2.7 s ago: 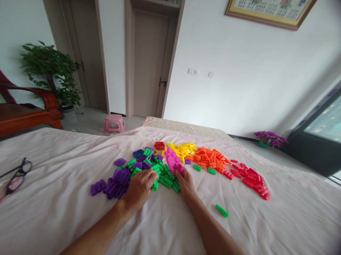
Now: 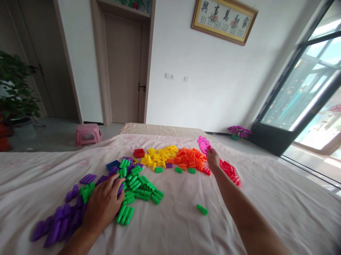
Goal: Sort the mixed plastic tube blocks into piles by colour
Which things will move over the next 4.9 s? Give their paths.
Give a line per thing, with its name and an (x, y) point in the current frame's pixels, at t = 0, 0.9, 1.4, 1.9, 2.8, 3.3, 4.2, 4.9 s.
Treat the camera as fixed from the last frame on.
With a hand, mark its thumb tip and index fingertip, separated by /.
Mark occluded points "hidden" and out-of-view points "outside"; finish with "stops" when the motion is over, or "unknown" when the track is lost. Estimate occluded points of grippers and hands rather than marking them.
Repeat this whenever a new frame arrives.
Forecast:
pink foot-shaped plastic scoop: (204, 145) (189, 152) (169, 161) (154, 169) (182, 142) (169, 145) hidden (147, 158)
pile of mixed-colour tube blocks: (109, 193) (110, 194) (123, 197) (118, 199) (117, 195) (117, 195) (117, 195) (116, 203)
bunch of orange tube blocks: (191, 159) (184, 164) (163, 185) (150, 196) (136, 205) stops
bunch of yellow tube blocks: (160, 156) (160, 156) (160, 156) (160, 156) (160, 156) (156, 155) (155, 175) (152, 177)
left hand: (122, 189)/(125, 180) (122, 189)/(125, 181) (138, 214)/(140, 186) (138, 208)/(143, 186) (98, 186)/(99, 179) stops
right hand: (209, 149)/(208, 151) (195, 158)/(196, 161) (173, 171)/(175, 175) (156, 179)/(157, 183) (187, 147)/(185, 148) (175, 149)/(174, 148) unknown

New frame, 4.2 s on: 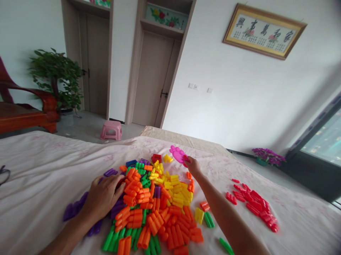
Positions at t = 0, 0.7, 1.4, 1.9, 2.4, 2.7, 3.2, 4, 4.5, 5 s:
pink foot-shaped plastic scoop: hidden (167, 166) (183, 181) (196, 193) (187, 204) (181, 194) (170, 174) (187, 174) (173, 178) (176, 174)
pile of mixed-colour tube blocks: (149, 205) (146, 211) (142, 215) (148, 216) (154, 219) (157, 220) (155, 224) (150, 219) (151, 218) (154, 220)
bunch of yellow tube blocks: (175, 187) (170, 189) (164, 195) (164, 195) (168, 194) hidden hidden hidden hidden hidden
left hand: (123, 183)/(125, 179) (122, 183)/(124, 178) (97, 200)/(101, 184) (121, 227)/(121, 187) (145, 220)/(141, 188) (158, 208)/(154, 183) (143, 183)/(152, 172) (128, 176)/(128, 168) (148, 184)/(140, 165) (158, 171)/(152, 157)

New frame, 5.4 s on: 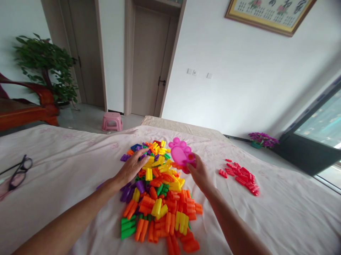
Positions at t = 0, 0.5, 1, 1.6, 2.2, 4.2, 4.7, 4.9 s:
pink foot-shaped plastic scoop: (181, 153) (224, 195) (188, 183) (181, 166) (205, 180) (231, 168) (217, 157) (247, 165)
pile of mixed-colour tube blocks: (157, 193) (159, 191) (165, 196) (165, 191) (167, 182) stops
bunch of red tube blocks: (242, 176) (242, 176) (242, 176) (242, 176) (242, 176) (225, 175) (189, 189) (189, 189)
left hand: (148, 156)/(149, 150) (135, 228)/(138, 186) (155, 200)/(156, 173) (162, 168)/(163, 152) outside/(177, 217) unknown
right hand: (186, 164)/(188, 156) (231, 203)/(232, 196) (190, 196)/(191, 190) (180, 172)/(180, 164) (211, 190)/(211, 183) (239, 177)/(235, 172) (224, 168)/(221, 165) (250, 173)/(249, 169)

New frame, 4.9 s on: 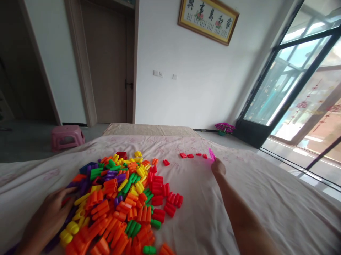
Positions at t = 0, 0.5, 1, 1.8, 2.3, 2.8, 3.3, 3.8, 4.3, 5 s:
pink foot-shaped plastic scoop: (212, 155) (158, 159) (167, 168) (139, 171) (160, 168) (161, 199) (149, 198) (132, 169) (167, 212) (136, 185)
pile of mixed-colour tube blocks: (117, 202) (124, 201) (124, 207) (118, 216) (114, 222) (119, 217) (118, 217) (110, 221) (108, 211) (100, 201)
right hand: (215, 161)/(214, 158) (168, 166)/(163, 161) (171, 176)/(172, 177) (139, 185)/(139, 184) (167, 177)/(168, 169) (171, 213)/(168, 203) (147, 214)/(145, 203) (142, 179)/(140, 167) (176, 219)/(177, 207) (137, 194)/(139, 185)

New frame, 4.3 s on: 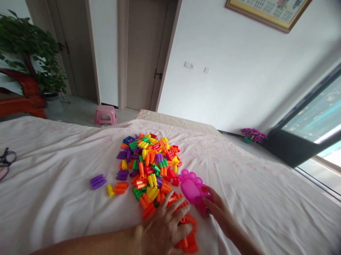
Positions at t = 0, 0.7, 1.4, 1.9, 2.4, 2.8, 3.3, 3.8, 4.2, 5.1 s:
pink foot-shaped plastic scoop: (192, 189) (173, 162) (192, 156) (190, 154) (179, 152) (175, 151) (168, 148) (185, 153) (182, 170) hidden
pile of mixed-colour tube blocks: (152, 174) (148, 165) (143, 164) (143, 164) (146, 164) (147, 165) (148, 165) (143, 168) (147, 171) (153, 176)
left hand: (187, 249)/(192, 226) (159, 160)/(164, 155) (199, 250)/(199, 235) (146, 157)/(144, 142) (137, 159)/(131, 146) (144, 159)/(139, 144) (150, 149)/(145, 134) (120, 169)/(118, 147) (120, 194)/(124, 165) (156, 176)/(155, 158)
right hand: (202, 195)/(200, 189) (175, 168)/(174, 162) (194, 164)/(195, 162) (194, 159)/(194, 160) (181, 159)/(182, 155) (166, 158)/(165, 156) (167, 153)/(165, 146) (190, 159)/(192, 154) (188, 177)/(188, 174) (168, 173)/(167, 169)

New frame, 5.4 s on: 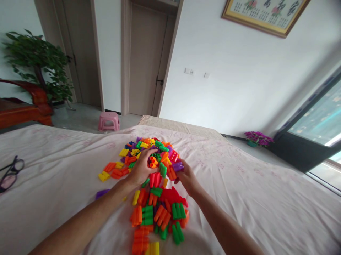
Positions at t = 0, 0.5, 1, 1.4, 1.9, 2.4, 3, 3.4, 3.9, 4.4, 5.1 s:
pink foot-shaped plastic scoop: hidden (184, 162) (189, 190) (182, 189) (180, 151) (181, 155) (178, 154) (176, 153) (174, 152) (195, 176) (180, 178)
pile of mixed-colour tube blocks: (157, 183) (152, 184) (151, 180) (150, 176) (149, 170) (146, 171) (148, 172) (148, 172) (146, 178) (143, 174) (143, 169)
left hand: (158, 167)/(157, 151) (149, 178)/(152, 166) (163, 245)/(174, 227) (168, 209)/(171, 197) (143, 153)/(142, 143) (139, 154)/(133, 150) (149, 154)/(145, 147) (149, 150)/(147, 142) (145, 156)/(148, 154) outside/(170, 222) (166, 184)/(167, 182)
right hand: (175, 171)/(173, 164) (188, 168)/(188, 162) (198, 199)/(196, 194) (182, 198)/(180, 191) (185, 160)/(186, 155) (184, 162)/(184, 160) (167, 165)/(164, 160) (170, 164)/(165, 155) (181, 161)/(181, 153) (201, 182)/(201, 177) (181, 181)/(180, 179)

